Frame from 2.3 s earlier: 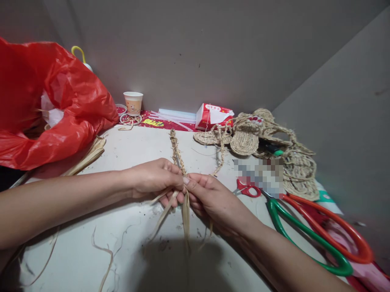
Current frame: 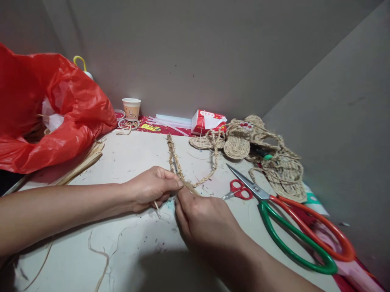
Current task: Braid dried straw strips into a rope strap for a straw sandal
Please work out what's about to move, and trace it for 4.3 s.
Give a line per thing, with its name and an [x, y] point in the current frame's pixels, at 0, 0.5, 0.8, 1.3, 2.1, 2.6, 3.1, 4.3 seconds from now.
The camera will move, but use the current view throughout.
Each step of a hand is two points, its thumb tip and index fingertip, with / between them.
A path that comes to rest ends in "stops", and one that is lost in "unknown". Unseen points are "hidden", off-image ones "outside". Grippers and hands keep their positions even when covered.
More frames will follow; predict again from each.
braided straw rope: [178, 167] [177, 158] [178, 159] [178, 161] [178, 162] stops
left hand: [185, 185]/[180, 193] [188, 176]/[183, 186] [188, 180]/[185, 189] [179, 181]/[176, 194] [191, 203]/[185, 209] [179, 182]/[182, 193] [184, 186]/[177, 192] [188, 185]/[181, 194]
right hand: [179, 206]/[177, 209] [189, 167]/[187, 178] [180, 173]/[187, 192] [181, 177]/[191, 192] [182, 176]/[188, 190] [180, 181]/[186, 194] [181, 188]/[181, 200] [193, 191]/[202, 214]

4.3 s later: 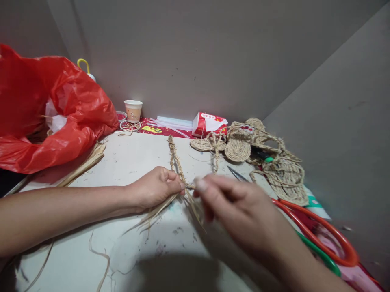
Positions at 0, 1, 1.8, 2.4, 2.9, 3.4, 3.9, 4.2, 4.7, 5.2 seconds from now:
braided straw rope: [179, 166] [180, 160] [181, 165] [181, 163] [182, 163] [188, 156] [189, 158] [187, 159] [186, 159] [179, 160]
wide dried straw strip: [82, 169] [82, 169] [96, 174] [129, 195] [143, 182] [153, 222] [160, 228] [168, 233] [164, 198] [155, 222]
thin straw sliver: hidden hidden hidden hidden hidden hidden hidden hidden [122, 171] [78, 190]
left hand: [190, 187]/[183, 196] [181, 179]/[178, 187] [97, 166]/[96, 171] [106, 161]/[111, 151] [141, 176]/[145, 177] [168, 192]/[162, 191] [176, 194]/[165, 199] [183, 199]/[171, 201] [126, 153]/[122, 152] [105, 125]/[91, 136]
right hand: [195, 193]/[205, 216] [184, 177]/[197, 194] [181, 179]/[195, 195] [183, 177]/[196, 192] [184, 176]/[198, 192] [197, 166]/[206, 184] [193, 168]/[201, 189] [189, 172]/[199, 190] [187, 173]/[198, 190] [183, 175]/[195, 191]

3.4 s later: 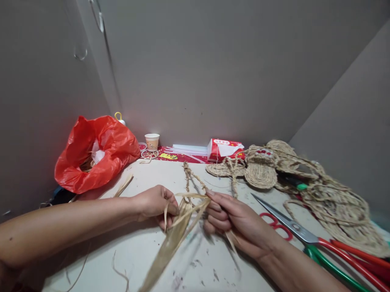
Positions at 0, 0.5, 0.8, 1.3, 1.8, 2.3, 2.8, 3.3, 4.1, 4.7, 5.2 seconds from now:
braided straw rope: [198, 181] [199, 182] [197, 184] [196, 184] [190, 184] [192, 186] [194, 187] [194, 187] [197, 184] [201, 185] [197, 184]
wide dried straw strip: [169, 245] [175, 249] [183, 255] [177, 219] [170, 242] [180, 249] [185, 253] [185, 259] [201, 272] [211, 288] [208, 274]
thin straw sliver: hidden hidden hidden [143, 192] [114, 203] [98, 181] [122, 230] [140, 255] [155, 262] [158, 241] [161, 225]
left hand: [183, 215]/[178, 214] [191, 219]/[180, 222] [197, 223]/[186, 225] [147, 177]/[144, 176] [133, 158]/[125, 165] [120, 148]/[107, 156] [161, 193]/[162, 204] [181, 223]/[178, 231] [198, 213]/[203, 228] [220, 240]/[213, 264] [186, 188]/[177, 195]
right hand: [206, 190]/[219, 209] [202, 192]/[213, 214] [199, 195]/[212, 215] [197, 196]/[211, 215] [195, 199]/[209, 217] [194, 199]/[207, 216] [193, 198]/[205, 217] [194, 199]/[207, 218] [195, 195]/[203, 214] [190, 197]/[199, 219] [193, 195]/[199, 217]

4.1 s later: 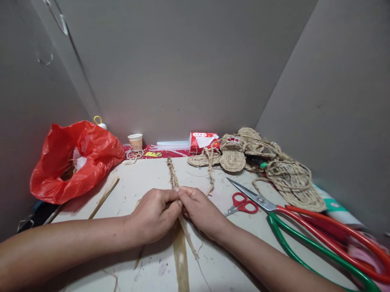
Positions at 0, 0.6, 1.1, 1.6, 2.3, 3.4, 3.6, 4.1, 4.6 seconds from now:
braided straw rope: [174, 178] [175, 178] [174, 178] [167, 180] [168, 180] [167, 183] [168, 185] [169, 188] [167, 192]
wide dried straw strip: [180, 255] [192, 270] [187, 257] [169, 247] [167, 243] [171, 257] [175, 272] outside outside
thin straw sliver: [139, 255] [141, 236] [143, 221] [141, 233] [145, 232] [143, 222] [143, 226] hidden hidden
left hand: [176, 204]/[182, 216] [186, 222]/[181, 244] [163, 183]/[157, 191] [166, 190]/[163, 200] [170, 194]/[167, 208] [168, 199]/[164, 204] [167, 200]/[165, 207] [174, 213]/[172, 219] [168, 223]/[167, 217]
right hand: [174, 188]/[182, 204] [169, 191]/[179, 209] [170, 189]/[179, 207] [171, 191]/[176, 211] [172, 190]/[183, 208] [168, 201]/[182, 215] [168, 207]/[178, 220] [168, 212]/[185, 215] [166, 212]/[174, 217]

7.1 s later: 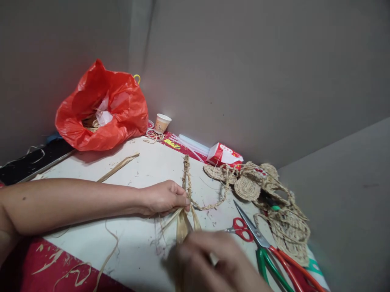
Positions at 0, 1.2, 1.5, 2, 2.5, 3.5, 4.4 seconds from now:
braided straw rope: [189, 184] [186, 183] [187, 182] [199, 177] [196, 179] stops
wide dried straw strip: [182, 230] [179, 266] [179, 266] [182, 245] [182, 248] [195, 255] [234, 208]
left hand: [194, 204]/[188, 211] [174, 223]/[180, 220] [175, 245]/[171, 247] [181, 204]/[183, 205] [186, 204]/[181, 209] [191, 211]/[191, 194] [211, 157]/[204, 142]
right hand: [188, 241]/[202, 267] [187, 203]/[197, 224] [190, 201]/[192, 215] [212, 195]/[212, 204] [200, 194]/[203, 208] [198, 194]/[199, 207] [195, 193]/[196, 208]

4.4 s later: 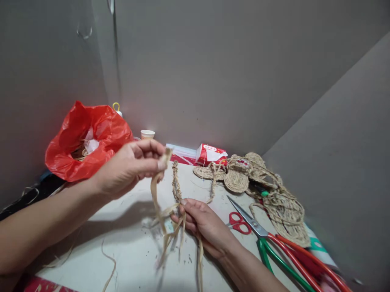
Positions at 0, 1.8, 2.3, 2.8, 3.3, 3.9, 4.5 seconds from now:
wide dried straw strip: [157, 203] hidden [181, 251] [156, 253] [151, 249] [145, 248] [143, 242]
right hand: [179, 199]/[184, 214] [179, 198]/[183, 211] [179, 197]/[182, 210] [182, 197]/[183, 211] [181, 200]/[181, 214] [176, 205]/[177, 218] [177, 212]/[181, 225]

